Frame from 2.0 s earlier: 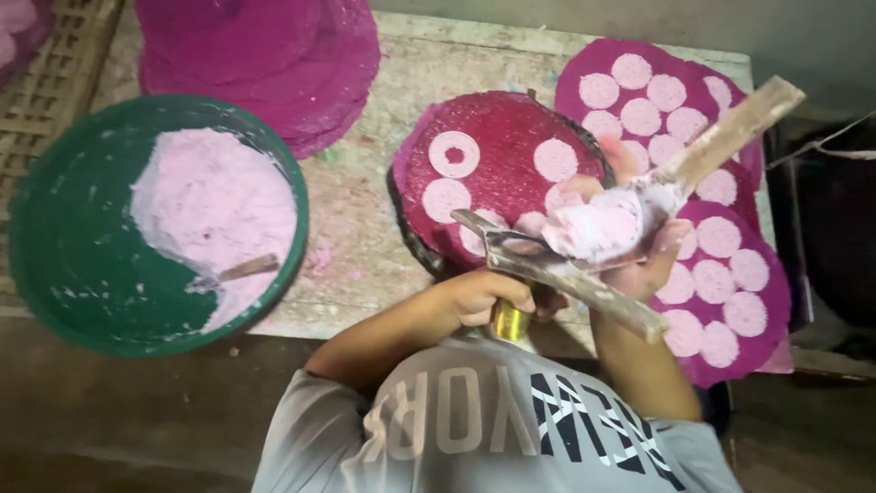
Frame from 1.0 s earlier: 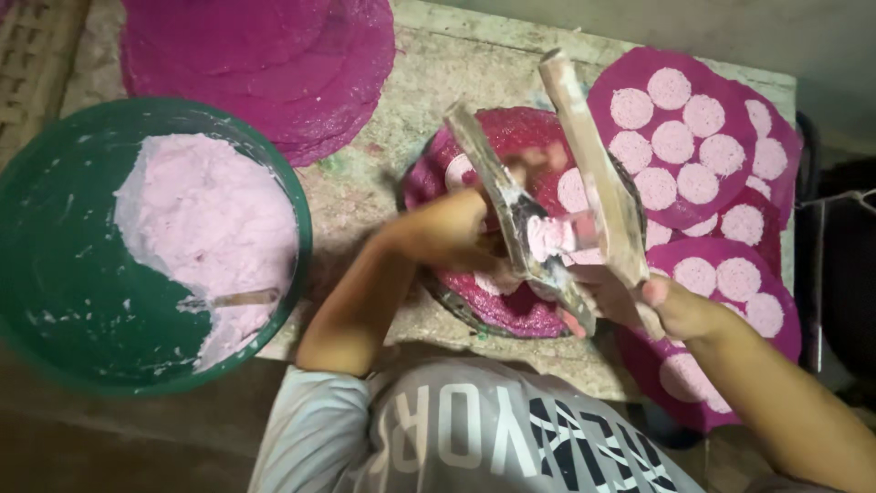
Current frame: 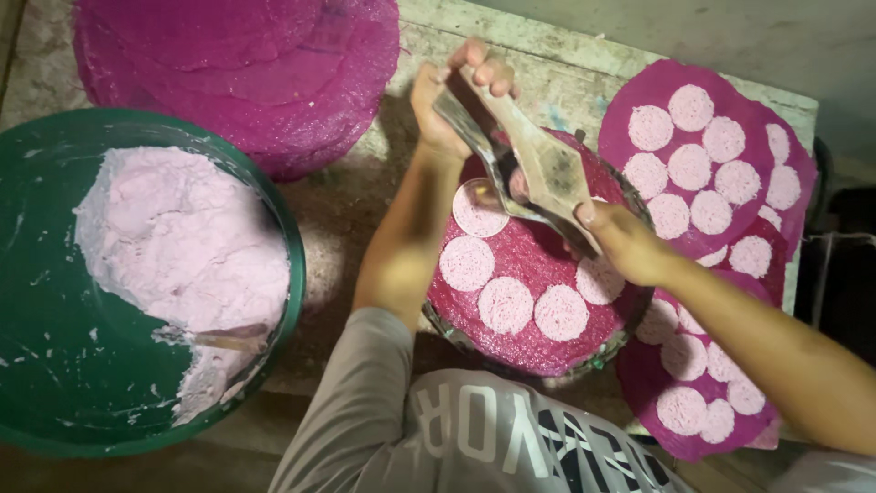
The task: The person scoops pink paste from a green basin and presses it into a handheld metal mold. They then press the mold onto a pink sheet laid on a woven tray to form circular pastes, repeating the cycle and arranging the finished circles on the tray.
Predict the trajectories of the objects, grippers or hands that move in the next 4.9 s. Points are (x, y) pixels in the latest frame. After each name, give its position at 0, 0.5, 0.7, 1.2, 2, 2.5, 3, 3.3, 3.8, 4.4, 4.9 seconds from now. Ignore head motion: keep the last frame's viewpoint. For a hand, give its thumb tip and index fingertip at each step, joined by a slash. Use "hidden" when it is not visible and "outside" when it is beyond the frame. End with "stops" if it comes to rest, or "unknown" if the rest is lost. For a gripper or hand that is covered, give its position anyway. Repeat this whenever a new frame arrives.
hinged hand press with brass nozzle: (541, 175) (567, 178) (612, 190) (722, 286) (736, 309) (636, 271) (573, 240) (567, 242) (553, 227) (563, 227) (571, 230)
thin white shaping ring: (480, 207) (490, 209) (490, 205) (501, 215) (550, 250) (529, 251) stops
left hand: (447, 71)/(475, 70) (472, 194)/(477, 154) (473, 220)/(477, 194) (499, 237)/(489, 187) (556, 282)/(549, 221) (542, 230)/(553, 191) (478, 152)/(492, 162) (474, 156)/(484, 167) (469, 127)/(481, 141) (492, 130)/(503, 139) (494, 144)/(535, 171)
right hand: (593, 211)/(573, 249) (615, 225)/(568, 229) (645, 246)/(587, 230) (727, 361)/(668, 297) (749, 385)/(682, 310) (695, 338)/(616, 307) (624, 263)/(611, 308) (610, 266)/(599, 307) (593, 254)/(589, 280) (607, 251)/(602, 288) (612, 263)/(593, 262)

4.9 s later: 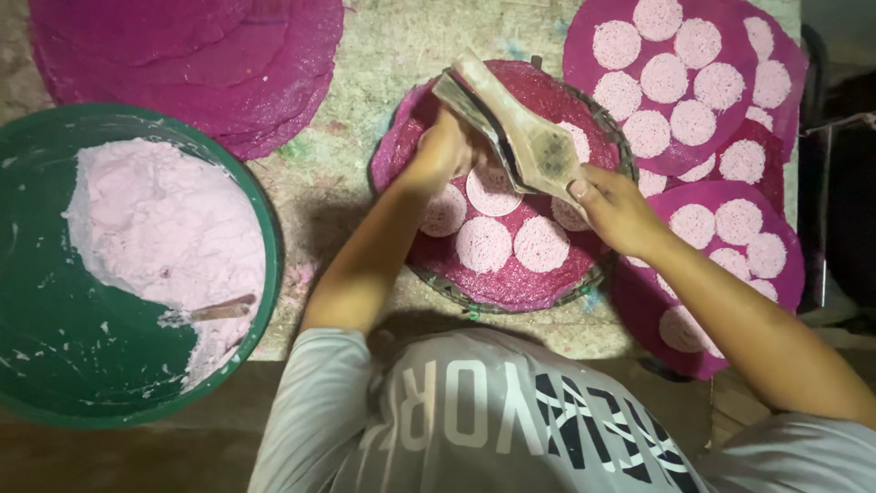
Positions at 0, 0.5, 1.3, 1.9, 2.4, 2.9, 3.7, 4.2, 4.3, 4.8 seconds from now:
hinged hand press with brass nozzle: (534, 153) (604, 136) (715, 178) (709, 194) (672, 214) (533, 180) (475, 166) (451, 173) (466, 180) (480, 293)
thin white shaping ring: (494, 188) (501, 180) (528, 95) (438, 144) (460, 183) (439, 185) stops
dark red round mesh sheet: (509, 185) (509, 185) (509, 185) (504, 185) (519, 194) (492, 216) stops
left hand: (442, 75)/(491, 99) (474, 184)/(469, 139) (526, 133)/(507, 40) (400, 198)/(374, 168) (462, 221)/(439, 145) (435, 134)/(453, 96) (357, 110)/(385, 134) (334, 115)/(368, 137) (347, 116)/(378, 138) (508, 308)/(525, 292)
right hand: (575, 180)/(562, 185) (633, 187)/(600, 191) (724, 233)/(686, 185) (716, 252)/(676, 204) (695, 269)/(639, 218) (590, 221)/(563, 244) (511, 176)/(540, 188) (494, 184)/(511, 200) (514, 182)/(532, 207) (564, 348)/(603, 276)

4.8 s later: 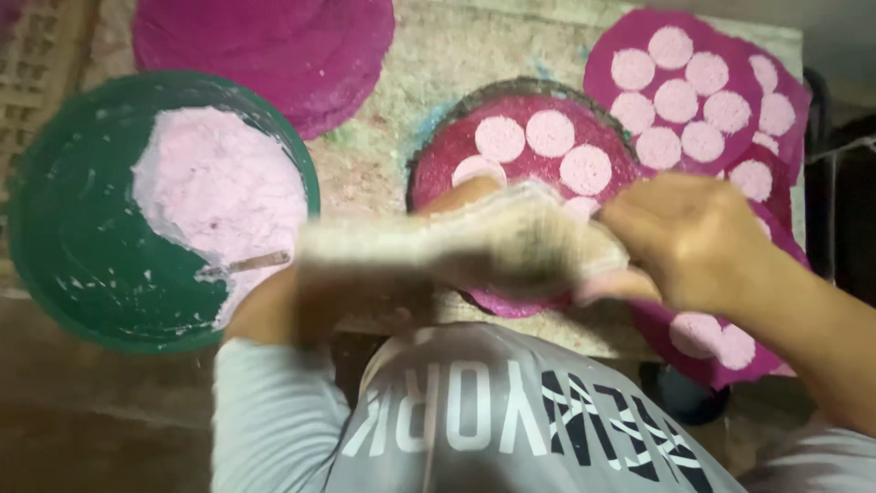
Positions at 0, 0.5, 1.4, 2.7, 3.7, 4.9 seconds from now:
hinged hand press with brass nozzle: (513, 246) (465, 427) (26, 285) (156, 258) (60, 236) (295, 205)
wooden-handled spatula: (250, 263) (250, 263) (208, 252) (171, 215) (77, 204) (239, 238)
left hand: (538, 257)/(552, 251) (446, 382)/(464, 363) (73, 280)/(28, 270) (181, 256)/(147, 225) (87, 228)/(19, 212) (293, 265)/(311, 246)
right hand: (585, 295)/(622, 236) (532, 425)/(544, 387) (225, 255)/(213, 231) (194, 200)/(171, 198) (162, 228)/(102, 208) (235, 192)/(222, 123)

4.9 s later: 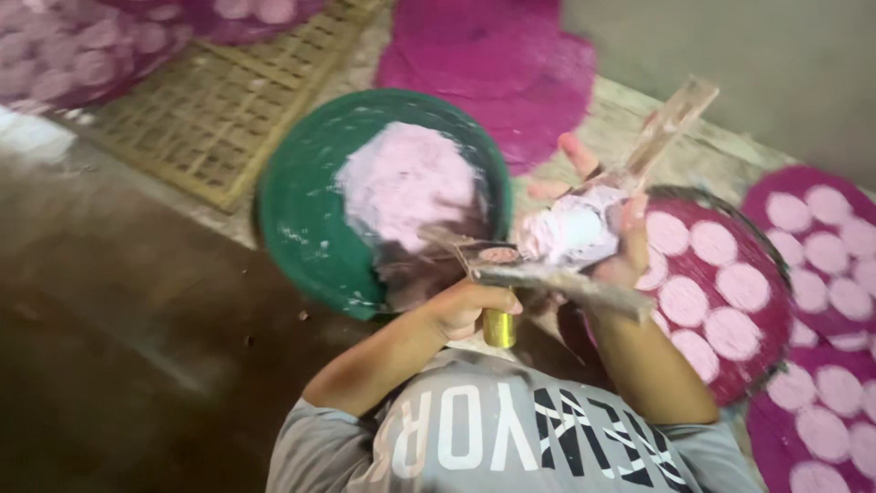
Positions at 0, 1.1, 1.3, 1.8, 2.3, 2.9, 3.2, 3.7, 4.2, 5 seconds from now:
hinged hand press with brass nozzle: (561, 253) (718, 296) (697, 278) (684, 269) (705, 284) (796, 361) (811, 373) (802, 389) (815, 418) (795, 340)
thin white shaping ring: (653, 275) (653, 275) (653, 275) (653, 275) (653, 276) (647, 281) (648, 282) (616, 298) (639, 289) (639, 289)
left hand: (504, 300)/(517, 290) (642, 174)/(692, 188) (628, 173)/(646, 195) (625, 167)/(651, 186) (598, 290)/(614, 244) (615, 319)/(629, 245) (620, 319)/(631, 246) (592, 344)/(596, 258) (537, 301)/(536, 280) (608, 263)/(614, 224)
right hand: (564, 227)/(575, 173) (769, 341)/(717, 375) (737, 316)/(711, 359) (724, 307)/(698, 339) (745, 333)/(694, 344) (816, 423)/(758, 369) (827, 433)/(763, 381) (823, 447)/(770, 390) (818, 471)/(768, 416) (815, 409)/(748, 372)

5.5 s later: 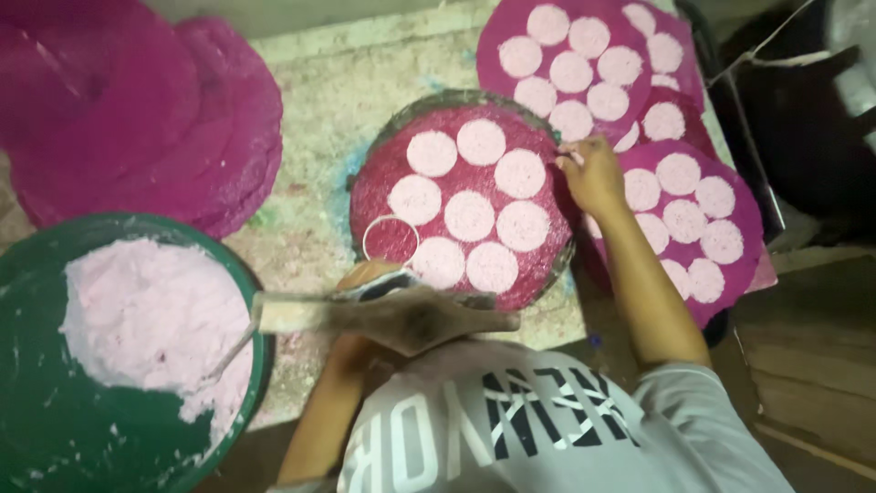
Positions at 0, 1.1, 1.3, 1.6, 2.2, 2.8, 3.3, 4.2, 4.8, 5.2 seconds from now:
hinged hand press with brass nozzle: (404, 318) (434, 224) (427, 260) (461, 222) (465, 219) (386, 261) (393, 247) (389, 249) (424, 227) (477, 178)
thin white shaping ring: (390, 241) (390, 241) (390, 241) (390, 283) (392, 286) (387, 284) (387, 284) (387, 284) (392, 287) (344, 295)
dark red round mesh sheet: (465, 212) (461, 239) stops
left hand: (417, 308)/(394, 262) (419, 257)/(397, 207) (246, 253)/(313, 181) (414, 299)/(367, 236) (405, 285)/(366, 230) (251, 253)/(282, 260) (276, 235)/(301, 244) (270, 230)/(297, 235) (406, 301)/(361, 248) (381, 318)/(314, 279)
right hand: (553, 165)/(558, 155) (497, 251)/(469, 264) (499, 240)/(504, 281) (517, 232)/(504, 265) (524, 235)/(497, 261) (432, 256)/(467, 277) (424, 249)/(455, 249) (424, 244)/(453, 253) (482, 258)/(473, 260) (502, 232)/(473, 236)

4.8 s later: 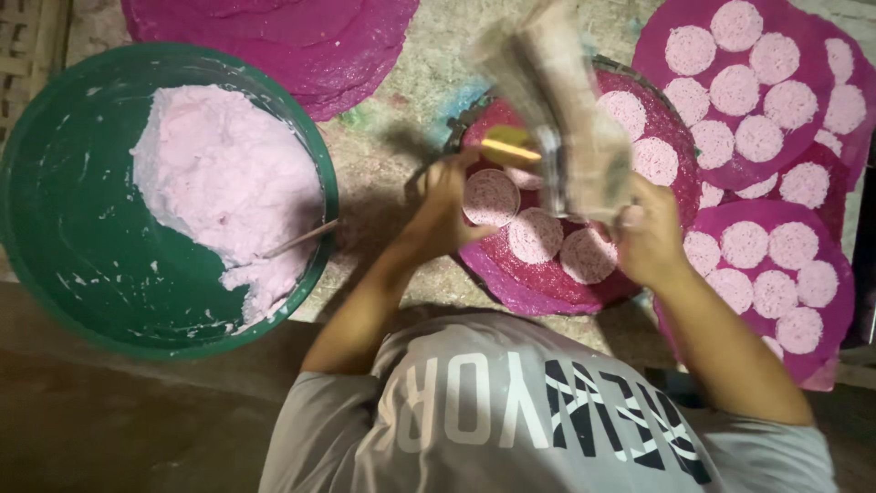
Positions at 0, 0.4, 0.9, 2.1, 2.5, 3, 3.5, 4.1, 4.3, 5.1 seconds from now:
hinged hand press with brass nozzle: (575, 148) (666, 119) (339, 109) (365, 95) (365, 95) (365, 95) (365, 95) (365, 95) (380, 89) (867, 198)
thin white shaping ring: (490, 199) (441, 184) (387, 274) hidden hidden hidden (432, 255) (420, 249) (416, 247) (426, 251)
dark red round mesh sheet: (575, 192) (575, 192) (575, 192) (594, 170) (655, 177) (873, 252) (850, 237) (851, 262) stops
round woven tray: (572, 183) (572, 183) (572, 183) (572, 183) (572, 183) (572, 183) (572, 183) (572, 183) (572, 183) (631, 179)
magenta round mesh sheet: (517, 297) (517, 297) (517, 297) (517, 297) (517, 297) (517, 297) (517, 297) (517, 297) (517, 297) (639, 193)
left hand: (496, 219)/(476, 143) (463, 224)/(423, 153) (411, 279)/(393, 229) (483, 111)/(472, 96) (531, 99)/(529, 91) (754, 126)/(746, 117) (791, 113)/(786, 108) (462, 210)/(462, 198) (435, 260)/(434, 250) (538, 195)/(547, 188)
right hand: (631, 209)/(597, 208) (664, 190)/(610, 182) (361, 150)/(383, 120) (699, 163)/(709, 155) (727, 157)/(730, 151) outside outside (599, 187)/(600, 169) (411, 164)/(424, 122) (760, 227)/(822, 204)

